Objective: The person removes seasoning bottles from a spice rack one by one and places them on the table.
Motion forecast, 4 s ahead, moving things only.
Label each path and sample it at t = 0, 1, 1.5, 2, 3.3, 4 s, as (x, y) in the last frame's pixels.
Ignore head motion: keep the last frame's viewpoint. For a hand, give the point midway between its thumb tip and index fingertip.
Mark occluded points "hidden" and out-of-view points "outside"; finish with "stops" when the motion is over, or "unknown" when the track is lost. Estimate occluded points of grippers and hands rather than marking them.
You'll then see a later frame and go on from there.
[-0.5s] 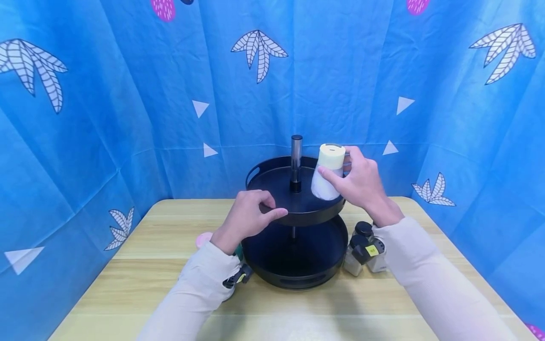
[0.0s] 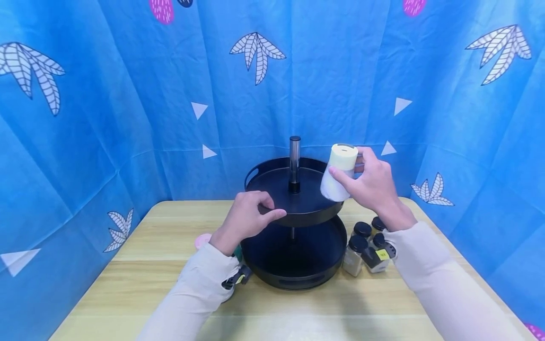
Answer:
white seasoning bottle with pale yellow lid: (339, 172) (365, 181) (369, 190) (374, 201) (379, 232) hidden
right hand: (339, 160) (366, 171) (371, 181) (376, 191) (379, 222) unknown

